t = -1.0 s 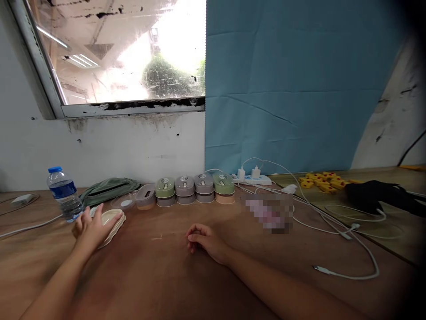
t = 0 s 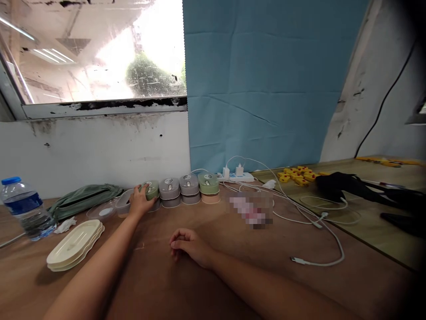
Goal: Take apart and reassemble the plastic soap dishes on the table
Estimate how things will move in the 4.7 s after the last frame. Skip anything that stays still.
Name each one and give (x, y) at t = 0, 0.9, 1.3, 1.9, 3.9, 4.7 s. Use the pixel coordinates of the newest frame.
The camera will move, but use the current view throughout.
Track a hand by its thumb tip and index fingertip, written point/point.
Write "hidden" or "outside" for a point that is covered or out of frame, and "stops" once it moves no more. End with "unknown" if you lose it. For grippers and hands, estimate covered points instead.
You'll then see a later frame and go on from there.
green slotted soap dish tray: (152, 191) (134, 203) (164, 240) (172, 256) (177, 265) (176, 263)
clear soap dish lid with sticker: (151, 186) (131, 197) (160, 230) (165, 247) hidden (88, 212)
cream soap dish base: hidden hidden hidden (180, 273) (177, 289) (176, 285)
left hand: (156, 196)/(148, 185) (131, 214)/(125, 199) (146, 257)/(153, 227) (162, 285)/(158, 227) unknown
right hand: (170, 245)/(173, 244) (179, 233)/(181, 227) (182, 233)/(181, 221) (187, 251)/(185, 224) (186, 236)/(182, 229) (187, 294)/(176, 252)

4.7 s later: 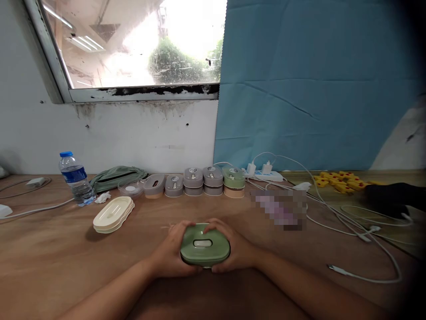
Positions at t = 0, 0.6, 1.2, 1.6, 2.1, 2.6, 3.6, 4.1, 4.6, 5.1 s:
green slotted soap dish tray: (204, 245) (196, 223) (197, 221) (216, 205) (215, 207) (214, 207) (213, 207) (213, 208) (213, 208) (203, 219)
cream soap dish base: (205, 265) (192, 233) (193, 233) (181, 232) (181, 240) (127, 200) (120, 206) (120, 205) (123, 204) (113, 209)
left hand: (199, 273)/(198, 228) (188, 225)/(185, 220) (190, 228)/(188, 222) (170, 216)/(171, 213) (183, 262)/(176, 222) (133, 209)/(123, 192) (123, 215)/(117, 201) (123, 216)/(124, 202) (133, 215)/(123, 195) (195, 244)/(195, 215)
right hand: (216, 275)/(205, 236) (200, 242)/(198, 220) (203, 234)/(205, 219) (225, 207)/(216, 207) (224, 207)/(216, 207) (223, 208)/(215, 207) (223, 208)/(214, 207) (222, 208)/(215, 208) (222, 208)/(214, 206) (208, 234)/(211, 212)

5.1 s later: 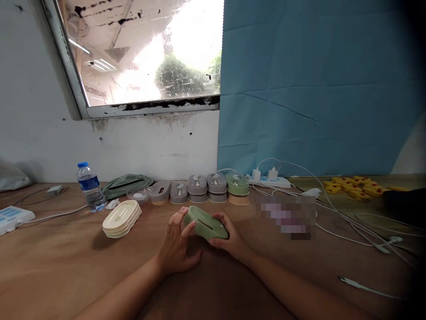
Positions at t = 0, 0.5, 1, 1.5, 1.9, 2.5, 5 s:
green slotted soap dish tray: (205, 225) (201, 241) (174, 192) (162, 184) stops
gray slotted soap dish tray: (178, 195) (178, 195) (178, 195) (178, 195) (178, 195) (181, 191) (197, 229)
clear soap dish lid with sticker: (178, 188) (178, 188) (178, 188) (178, 188) (178, 188) (179, 186) (140, 189)
left hand: (198, 250)/(196, 221) (190, 270)/(193, 226) (174, 203)/(167, 192) (169, 189)/(153, 186) (168, 189)/(153, 183) (185, 202)/(185, 191) (136, 184)/(133, 182)
right hand: (211, 240)/(214, 218) (214, 260)/(211, 223) (220, 224)/(217, 216) (218, 227)/(215, 225) stops

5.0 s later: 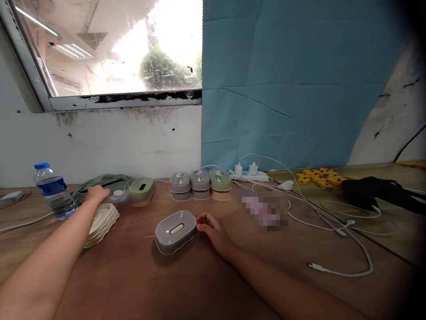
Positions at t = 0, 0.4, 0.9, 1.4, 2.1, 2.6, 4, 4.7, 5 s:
gray slotted soap dish tray: (176, 231) (176, 231) (176, 231) (172, 226) (146, 206) (135, 220) (147, 219) stops
cream soap dish base: (178, 246) (178, 246) (178, 246) (181, 241) (172, 235) (173, 236) (169, 237) (93, 218) (94, 217)
left hand: (112, 186)/(108, 184) (109, 195)/(105, 193) (157, 204)/(154, 195) (175, 240)/(161, 210) (153, 216)/(137, 208) (144, 226)/(131, 224) (168, 259)/(172, 235) (98, 220)/(90, 216) (98, 220)/(92, 214)
right hand: (199, 227)/(198, 223) (198, 228)/(197, 223) (197, 230)/(195, 223) (194, 243)/(188, 220) (194, 239)/(189, 221) (194, 246)/(185, 232) (189, 244)/(183, 239) (195, 239)/(190, 212) (195, 239)/(189, 214)

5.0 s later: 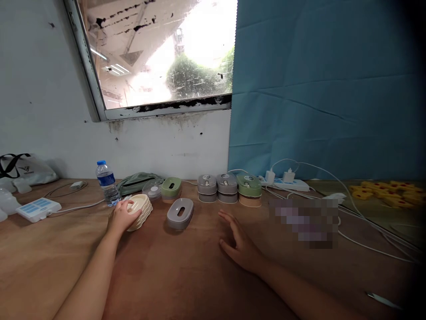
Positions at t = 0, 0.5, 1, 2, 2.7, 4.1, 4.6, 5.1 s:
gray slotted soap dish tray: (180, 213) (180, 213) (166, 212) (158, 213) stops
gray slotted soap dish tray: (207, 186) (207, 186) (207, 186) (207, 186) (202, 184) (224, 245) (227, 242) (226, 240)
clear soap dish lid with sticker: (207, 179) (207, 179) (207, 179) (207, 179) (200, 178) (224, 237) (158, 181) hidden
left hand: (139, 209)/(134, 204) (166, 214)/(164, 203) (172, 224)/(174, 213) (211, 197)/(200, 180) (206, 191)/(200, 180) (215, 263)/(216, 230) (150, 183)/(148, 173) unknown
right hand: (224, 239)/(219, 214) (225, 241)/(218, 216) (226, 241)/(217, 217) (227, 246)/(217, 231) (228, 246)/(218, 231) (244, 247)/(232, 218) (241, 232)/(237, 222) (238, 235)/(235, 230)

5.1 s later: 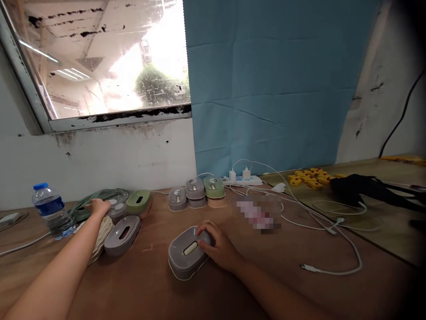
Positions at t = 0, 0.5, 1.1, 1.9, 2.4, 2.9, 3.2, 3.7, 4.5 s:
gray slotted soap dish tray: (190, 250) (189, 251) (189, 242) (188, 241) (188, 242) (173, 230) (150, 219) (124, 226) (123, 225)
cream soap dish base: (192, 271) (191, 272) (197, 257) (192, 251) (192, 252) (200, 244) (203, 240) (202, 241) (201, 243)
right hand: (201, 241)/(198, 237) (202, 251)/(195, 231) (198, 262)/(197, 220) (194, 241)/(197, 225) (197, 243)/(193, 225) unknown

